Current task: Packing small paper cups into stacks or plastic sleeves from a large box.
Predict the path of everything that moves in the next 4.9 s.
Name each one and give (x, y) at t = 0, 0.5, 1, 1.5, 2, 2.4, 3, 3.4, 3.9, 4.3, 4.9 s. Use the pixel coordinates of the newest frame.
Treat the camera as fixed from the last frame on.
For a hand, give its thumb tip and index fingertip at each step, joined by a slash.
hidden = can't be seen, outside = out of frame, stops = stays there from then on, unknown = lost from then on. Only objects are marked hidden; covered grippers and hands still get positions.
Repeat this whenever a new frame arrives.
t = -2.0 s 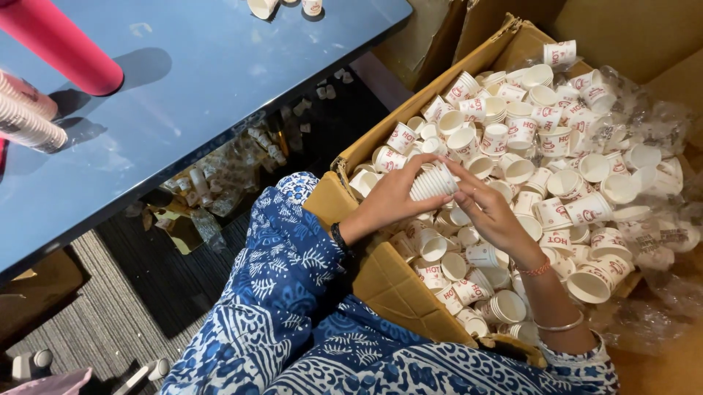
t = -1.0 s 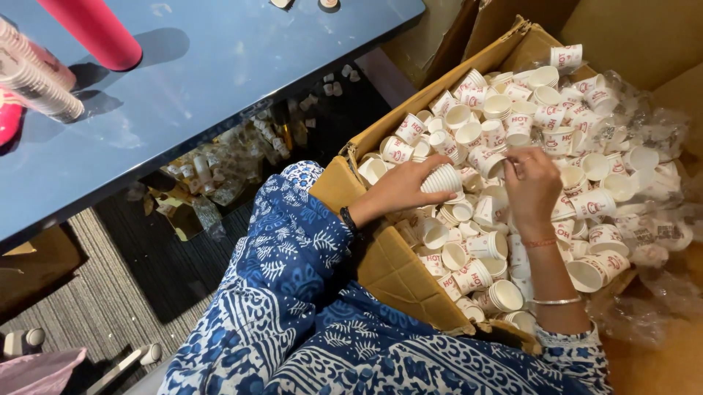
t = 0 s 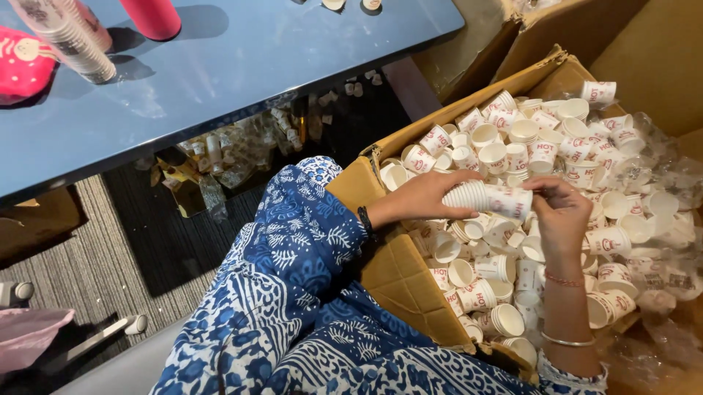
stack of white paper cups: (466, 197) (470, 196) (462, 175) (464, 196) (469, 194) (473, 187) (473, 192) (477, 192) stops
left hand: (473, 218)/(481, 179) (476, 216)/(490, 163) (469, 193)/(469, 150) (465, 214)/(472, 176) (464, 225)/(490, 168) (473, 213)/(488, 165) (462, 214)/(489, 160) (464, 213)/(495, 169) stops
right hand: (532, 194)/(533, 186) (534, 184)/(536, 172) (464, 219)/(484, 187) (532, 187)/(547, 154) (507, 192)/(554, 146) (478, 210)/(485, 186) (514, 194)/(537, 173) (484, 212)/(487, 203) (505, 201)/(517, 197) (549, 193)/(522, 165) (491, 214)/(487, 209)

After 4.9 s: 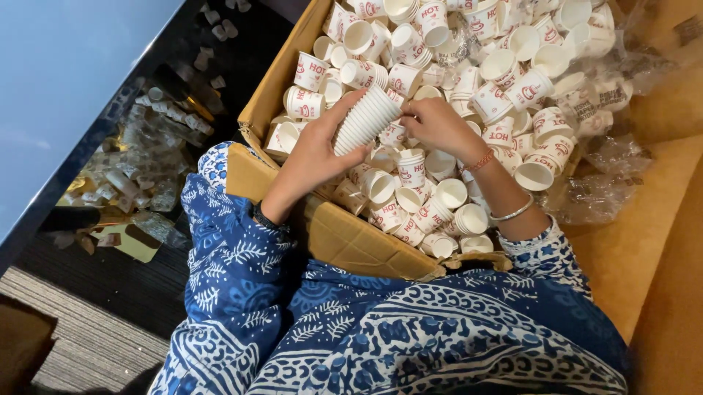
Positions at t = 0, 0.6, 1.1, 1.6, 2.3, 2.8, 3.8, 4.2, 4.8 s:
stack of white paper cups: (366, 122) (368, 125) (429, 54) (518, 26) (426, 111) (403, 127) (377, 161) (342, 158) (353, 164)
clear plastic sleeve: hidden hidden hidden hidden (308, 91) (225, 105) (268, 122) (331, 155) (346, 169)
left hand: (365, 150)/(362, 88) (360, 158)/(365, 96) (402, 104)/(412, 21) (411, 73)/(412, 66) (308, 71)/(296, 68) (340, 91)/(328, 85) (391, 137)/(380, 138) (349, 105)/(353, 102) (368, 115)/(369, 104)
right hand: (405, 121)/(400, 117) (405, 97)/(389, 107) (484, 48)/(417, 28) (552, 62)/outside (517, 121)/(444, 54) (456, 125)/(412, 81) (399, 136)/(394, 123) (351, 187)/(353, 147) (369, 157)/(374, 126)

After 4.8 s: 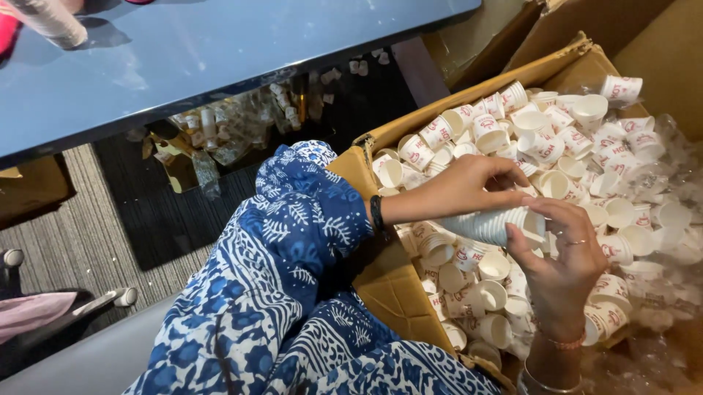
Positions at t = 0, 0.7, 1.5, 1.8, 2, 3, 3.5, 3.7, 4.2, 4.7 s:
stack of white paper cups: (492, 223) (522, 206) (572, 186) (542, 199) (509, 211) (192, 5) (123, 13) (137, 23) stops
clear plastic sleeve: (483, 223) (516, 207) (592, 186) (547, 199) (509, 211) (192, 5) (123, 13) (137, 23) stops
stack of white paper cups: hidden hidden hidden hidden hidden hidden hidden hidden (525, 177) (500, 162)
left hand: (524, 196)/(524, 188) (549, 185)/(538, 179) (604, 191)/(629, 139) (577, 219)/(616, 169) (561, 208)/(568, 191) (209, 10)/outside (150, 23)/(81, 2) (208, 3)/(137, 0) (509, 196)/(529, 174) (486, 181)/(506, 150)
right hand: (507, 225)/(534, 207) (515, 224)/(539, 221) (590, 207)/(608, 205) (585, 216)/(665, 202) (572, 214)/(598, 190) (586, 198)/(574, 187) (567, 198)/(545, 186) (528, 208)/(536, 184) (493, 215)/(513, 183) (476, 224)/(485, 208)

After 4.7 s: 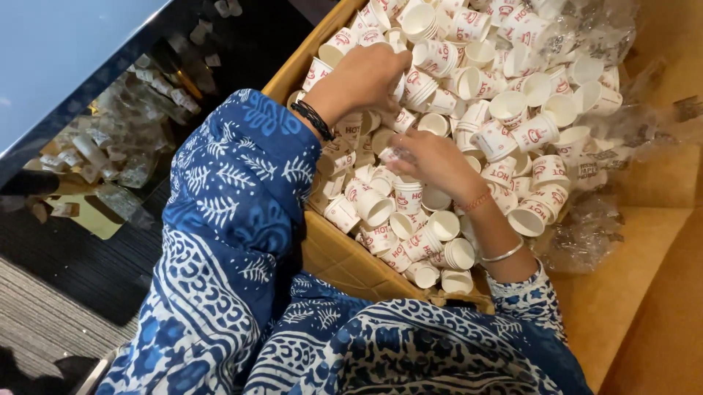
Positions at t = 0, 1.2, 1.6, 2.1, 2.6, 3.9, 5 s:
stack of white paper cups: (398, 86) (418, 94) (424, 97) (420, 90) (418, 92) (414, 89) (415, 103)
white paper cup with red print: hidden (461, 110) (468, 105) (478, 100) (492, 91) hidden hidden
left hand: (392, 112)/(398, 70) (418, 121)/(425, 70) (425, 131)/(438, 94) (429, 123)/(441, 86) (431, 121)/(439, 88) (425, 109)/(421, 84) (446, 115)/(455, 96)
right hand: (397, 161)/(399, 141) (476, 96)/(480, 87) (481, 92)/(484, 85) (488, 89)/(491, 78) (492, 85)/(497, 68) (433, 123)/(425, 92) (511, 106)/(513, 93)

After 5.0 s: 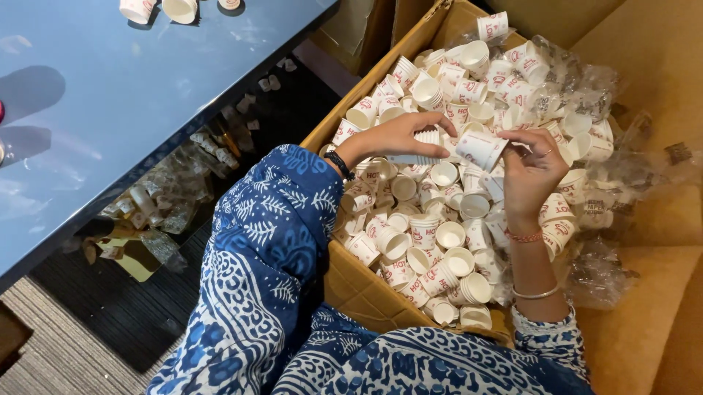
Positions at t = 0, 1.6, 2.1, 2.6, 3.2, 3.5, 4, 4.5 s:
white paper cup with red print: hidden hidden hidden (447, 166) (456, 135) hidden hidden hidden
right hand: (503, 146)/(503, 134) (437, 184)/(436, 155) (443, 188)/(437, 155) (452, 179)/(456, 153) (470, 181)/(458, 147) (452, 189)/(443, 154) (421, 217)/(424, 193) (441, 176)/(435, 165)

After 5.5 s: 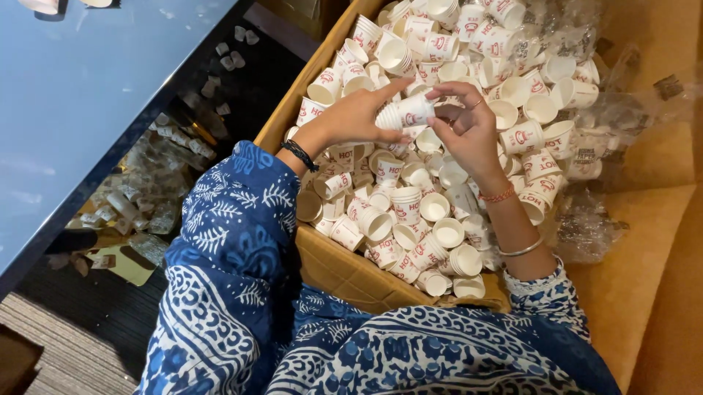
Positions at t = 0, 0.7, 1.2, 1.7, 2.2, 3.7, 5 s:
stack of white paper cups: (389, 118) (394, 119) (383, 100) (388, 116) (397, 122) (392, 111) (584, 67)
left hand: (406, 143)/(412, 85) (405, 146)/(416, 101) (398, 124)/(398, 82) (401, 139)/(405, 86) (404, 148)/(420, 97) (396, 132)/(413, 79) (460, 88)/(481, 67)
right hand: (431, 119)/(441, 86) (419, 130)/(455, 71) (408, 131)/(408, 109) (412, 143)/(417, 129) (414, 133)/(422, 130) (426, 128)/(416, 117) (607, 86)/(575, 32)

